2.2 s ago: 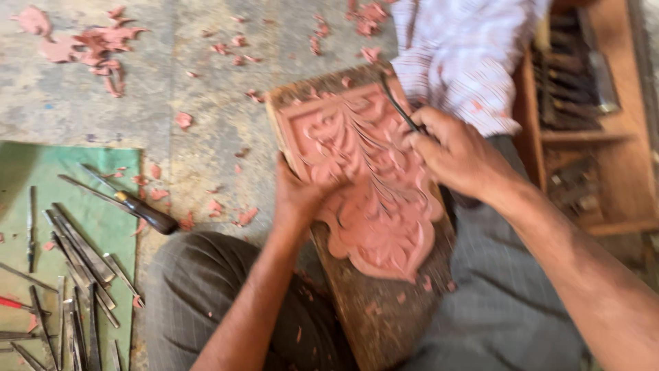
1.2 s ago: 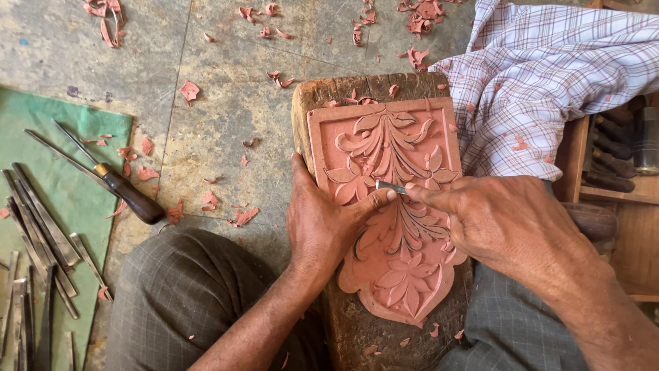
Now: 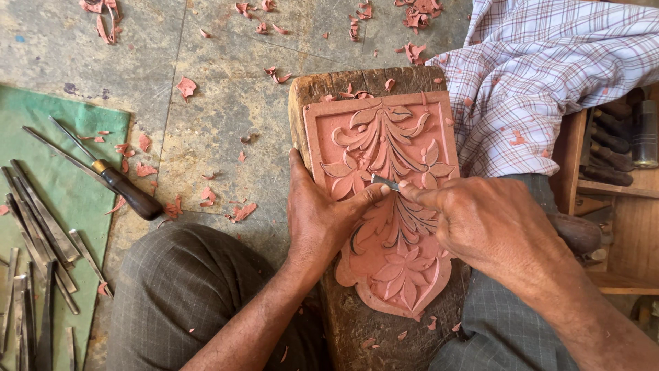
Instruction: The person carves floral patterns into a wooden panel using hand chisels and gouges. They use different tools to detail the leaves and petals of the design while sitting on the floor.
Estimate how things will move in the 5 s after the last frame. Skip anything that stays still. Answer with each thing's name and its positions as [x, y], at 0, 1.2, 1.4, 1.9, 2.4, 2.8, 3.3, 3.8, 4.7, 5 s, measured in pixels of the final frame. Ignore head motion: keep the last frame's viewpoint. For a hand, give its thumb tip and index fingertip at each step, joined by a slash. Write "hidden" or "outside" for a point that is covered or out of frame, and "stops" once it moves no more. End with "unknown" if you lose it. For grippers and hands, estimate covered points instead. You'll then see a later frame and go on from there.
steel chisel with a dark wooden handle: [479, 208] [490, 203] [493, 201] [494, 199] [490, 200] [478, 209] [451, 198] [478, 196] [464, 210] [474, 194]
right hand: [452, 216]/[409, 187] [459, 212]/[417, 187] [452, 221]/[430, 191] [453, 216]/[443, 197] [455, 221]/[415, 185] [447, 223]/[409, 189] [430, 181]/[399, 158] [447, 210]/[419, 192] [447, 214]/[405, 189] [468, 206]/[421, 189]

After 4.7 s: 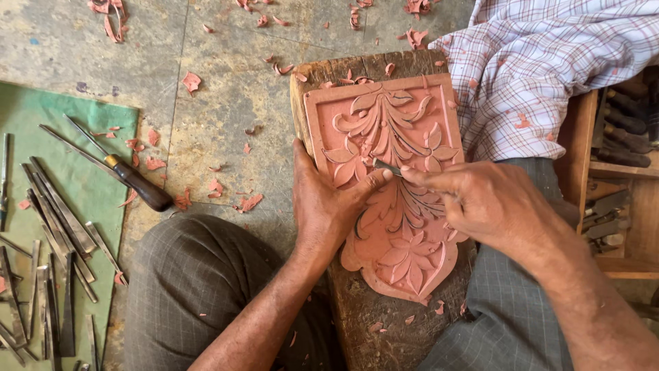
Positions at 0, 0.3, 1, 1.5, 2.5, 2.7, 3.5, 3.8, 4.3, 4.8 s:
steel chisel with a dark wooden handle: [468, 192] [477, 176] [455, 170] [483, 173] [461, 189] [468, 183] [461, 187] [465, 186] [463, 178] [467, 177]
left hand: [388, 175]/[309, 137] [387, 175]/[304, 137] [388, 179]/[310, 132] [392, 175]/[303, 133] [387, 175]/[313, 134] [385, 176]/[304, 135] [382, 175]/[300, 135] stops
right hand: [451, 197]/[408, 174] [472, 188]/[424, 174] [439, 161]/[407, 140] [470, 191]/[426, 176] [445, 195]/[406, 175] [450, 192]/[414, 181] [452, 199]/[406, 177] [448, 191]/[407, 174] stops

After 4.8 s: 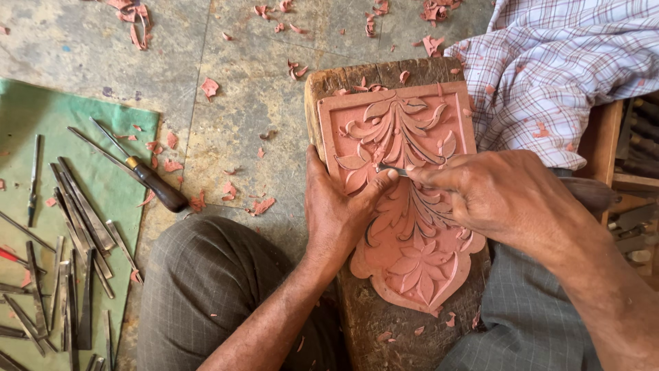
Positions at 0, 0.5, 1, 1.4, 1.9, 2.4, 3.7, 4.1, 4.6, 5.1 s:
steel chisel with a dark wooden handle: [486, 183] [478, 180] [474, 174] [484, 188] [485, 191] [475, 194] [469, 205] [443, 251] [429, 259] [428, 257]
left hand: [395, 177]/[314, 143] [393, 174]/[326, 141] [403, 187]/[320, 137] [397, 179]/[324, 137] [394, 179]/[322, 140] [395, 176]/[317, 140] [382, 182]/[326, 145] [400, 199]/[323, 147] [385, 183]/[326, 141] [382, 180]/[328, 141]
right hand: [463, 195]/[426, 176] [457, 187]/[413, 172] [450, 175]/[412, 158] [452, 196]/[412, 175] [465, 206]/[425, 183] [454, 199]/[409, 175] [453, 201]/[440, 157] [425, 230]/[422, 182] [400, 229]/[391, 187] [396, 225]/[388, 185]

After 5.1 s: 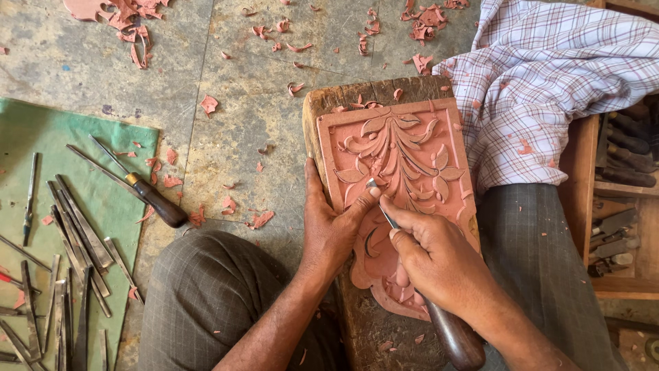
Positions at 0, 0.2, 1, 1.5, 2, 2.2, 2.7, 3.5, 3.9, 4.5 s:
steel chisel with a dark wooden handle: [420, 263] [417, 262] [419, 266] [416, 248] [463, 233] [468, 235] [478, 229] [474, 217] [463, 210] [473, 224]
left hand: [374, 189]/[322, 151] [375, 186]/[322, 149] [372, 194]/[319, 154] [372, 187]/[312, 154] [399, 201]/[305, 161] [398, 196]/[306, 159] [397, 196]/[306, 158] [393, 193]/[306, 157] [388, 191]/[305, 158] [394, 195]/[306, 157]
right hand: [388, 232]/[380, 193] [387, 229]/[381, 191] [390, 234]/[382, 196] [396, 223]/[393, 176] [448, 232]/[418, 204] [448, 225]/[407, 187] [445, 230]/[414, 197] [452, 220]/[408, 194] [448, 213]/[404, 191] [448, 221]/[413, 194]

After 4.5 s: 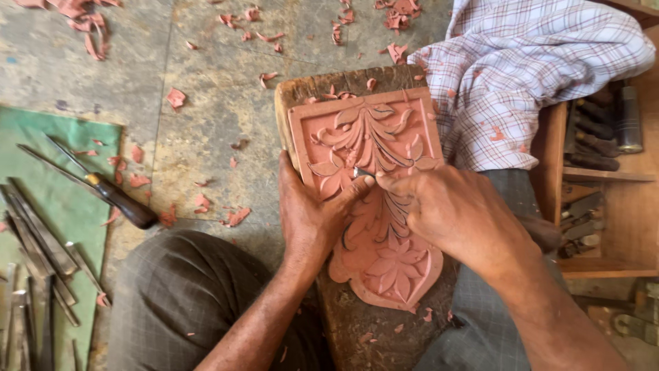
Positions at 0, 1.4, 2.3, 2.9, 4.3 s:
steel chisel with a dark wooden handle: [449, 206] [452, 189] [448, 190] [449, 186] [440, 197]

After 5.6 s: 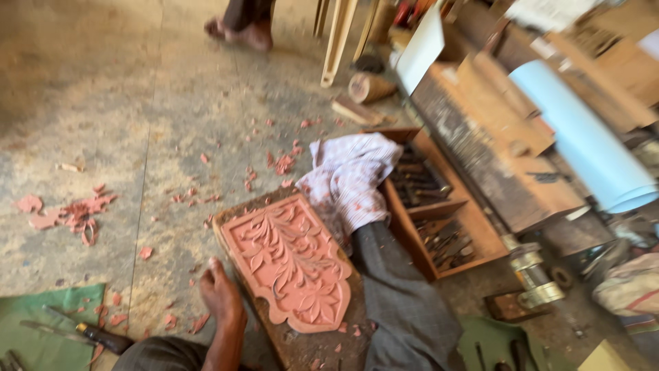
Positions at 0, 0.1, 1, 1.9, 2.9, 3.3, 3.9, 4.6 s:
pink floral carved panel fixed on a wooden board: [295, 289] [295, 289] [311, 309] [284, 296] [285, 264] [285, 257] [283, 270] [293, 281]
steel chisel with a dark wooden handle: hidden hidden outside outside [399, 301] [382, 245] [344, 334] outside
left hand: [213, 260]/[217, 264] [211, 265]/[209, 270] [252, 224]/[234, 221] [231, 215]/[210, 199] [197, 209]/[198, 207] [167, 248]/[166, 245] [181, 306]/[161, 307] outside/[219, 354]
right hand: [358, 325]/[354, 323] [368, 318]/[366, 312] outside outside [383, 325]/[393, 316] [371, 261]/[380, 251] [341, 332]/[332, 339] outside

